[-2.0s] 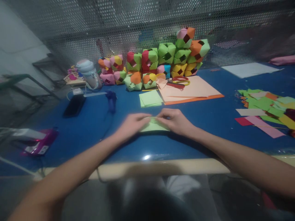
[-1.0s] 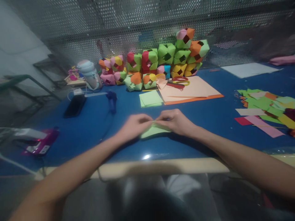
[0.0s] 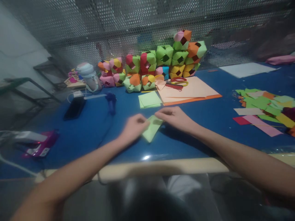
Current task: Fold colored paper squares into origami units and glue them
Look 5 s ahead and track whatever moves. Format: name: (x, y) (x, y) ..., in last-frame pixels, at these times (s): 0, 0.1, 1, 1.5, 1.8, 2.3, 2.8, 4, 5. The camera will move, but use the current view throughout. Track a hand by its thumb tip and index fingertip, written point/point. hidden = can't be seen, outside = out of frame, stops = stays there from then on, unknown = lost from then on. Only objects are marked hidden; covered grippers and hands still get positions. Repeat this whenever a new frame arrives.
light green origami paper unit: (152, 128) (152, 129) (152, 136) (151, 125) (151, 126) stops
left hand: (150, 122)/(147, 125) (150, 123)/(147, 125) (149, 129)/(148, 129) (147, 122)/(143, 122) stops
right hand: (155, 114)/(155, 119) (156, 117)/(154, 121) (152, 123)/(153, 126) (156, 119)/(157, 118) (156, 119)/(157, 121) (156, 120)/(156, 122) (155, 121)/(153, 124) (155, 122)/(153, 123) (152, 121)/(152, 119)

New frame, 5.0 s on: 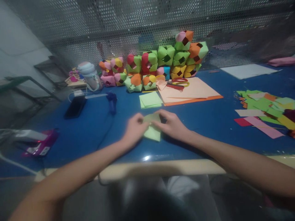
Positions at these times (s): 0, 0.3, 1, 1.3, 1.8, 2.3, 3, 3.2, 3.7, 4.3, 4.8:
light green origami paper unit: (153, 127) (152, 127) (155, 131) (155, 131) (156, 131) (157, 131) (155, 130) (156, 134) (157, 137) (156, 130) (153, 127)
left hand: (149, 123)/(144, 125) (148, 123)/(144, 124) (152, 124)/(146, 126) (152, 125)/(147, 126) (151, 127)/(148, 126) (154, 125)/(151, 124) (154, 123)/(153, 124) (154, 125)/(151, 130) (152, 127)/(152, 129) (150, 125)/(148, 126) (148, 125)/(149, 124)
right hand: (153, 121)/(153, 120) (157, 120)/(152, 121) (151, 123)/(150, 124) (153, 123)/(152, 126) (155, 122)/(152, 126) (155, 121)/(154, 124) (154, 123)/(154, 125) (153, 122)/(153, 125) (152, 125)/(151, 124) (154, 121)/(153, 125) (155, 119)/(152, 122)

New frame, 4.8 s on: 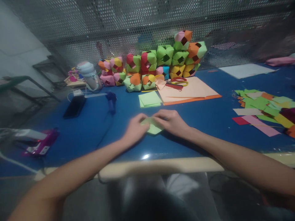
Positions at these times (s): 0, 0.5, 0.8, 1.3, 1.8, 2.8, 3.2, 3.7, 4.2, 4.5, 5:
light green origami paper unit: (153, 126) (151, 118) (152, 121) (151, 124) (150, 124) (150, 125) (153, 129) (149, 123) (150, 127) (149, 124) (149, 124)
right hand: (154, 118)/(151, 121) (153, 118)/(153, 113) (156, 116)/(156, 115) (157, 120)/(154, 123) (154, 119)/(153, 119) (154, 119)/(155, 121) (153, 119)/(154, 123) (153, 118)/(156, 122) (152, 120)/(152, 123) (152, 120)/(152, 121) (153, 119)/(151, 120)

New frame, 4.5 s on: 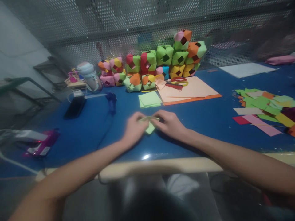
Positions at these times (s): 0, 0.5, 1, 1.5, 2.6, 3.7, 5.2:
light green origami paper unit: (149, 125) (149, 124) (150, 122) (151, 123) (154, 129) (150, 123) (188, 100)
left hand: (148, 122)/(147, 122) (147, 122)/(146, 122) (148, 121)/(146, 119) (149, 118)/(152, 121) (153, 123)/(153, 126) (148, 122)/(149, 119) (144, 106)/(144, 109)
right hand: (152, 120)/(152, 121) (153, 119)/(151, 120) (153, 118)/(153, 121) (153, 118)/(155, 122) (153, 119)/(152, 122) (153, 119)/(154, 123) (165, 109)/(163, 111)

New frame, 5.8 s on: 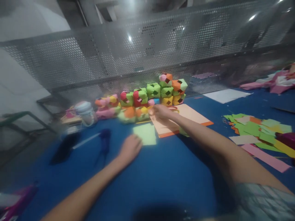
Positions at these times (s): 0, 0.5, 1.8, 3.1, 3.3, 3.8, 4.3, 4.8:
light green paper square: (145, 134) (145, 134) (145, 134) (144, 134) (146, 136) (157, 138) (156, 150) (156, 156)
left hand: (142, 143)/(143, 145) (142, 142)/(143, 144) (144, 149)/(147, 146) (146, 144)/(146, 145) (148, 147)/(149, 147) (139, 139)/(135, 145) (149, 146)/(149, 145) (146, 151)/(152, 144)
right hand: (154, 114)/(153, 113) (154, 114)/(159, 115) (155, 109)/(156, 110) (157, 137)/(160, 135) (157, 136)/(158, 135) (167, 136)/(167, 128) (163, 146)/(160, 137) (165, 155)/(153, 143)

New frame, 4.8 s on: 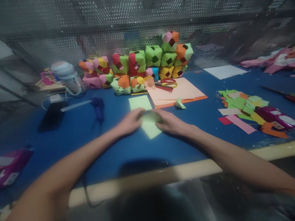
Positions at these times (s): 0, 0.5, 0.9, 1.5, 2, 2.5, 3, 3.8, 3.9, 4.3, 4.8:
light green paper square: (151, 124) (151, 129) (151, 130) (152, 129) (152, 129) (155, 127) (151, 107) (149, 111) (150, 111) (153, 111) (150, 122)
left hand: (140, 120)/(147, 114) (140, 122)/(143, 125) (141, 124)/(143, 128) (140, 123)/(140, 128) (140, 122)/(137, 125) (148, 120)/(151, 119) (142, 111)/(142, 109) (148, 115)/(147, 111) (148, 113)/(145, 108) (153, 121)/(149, 106) (146, 118)/(141, 108)
right hand: (158, 124)/(148, 113) (161, 126)/(152, 125) (160, 125)/(157, 128) (167, 126)/(166, 131) (173, 128)/(170, 132) (171, 125)/(171, 131) (165, 100)/(165, 97) (156, 112)/(159, 118) (156, 112)/(161, 118) (155, 113)/(164, 118) (155, 116)/(167, 121)

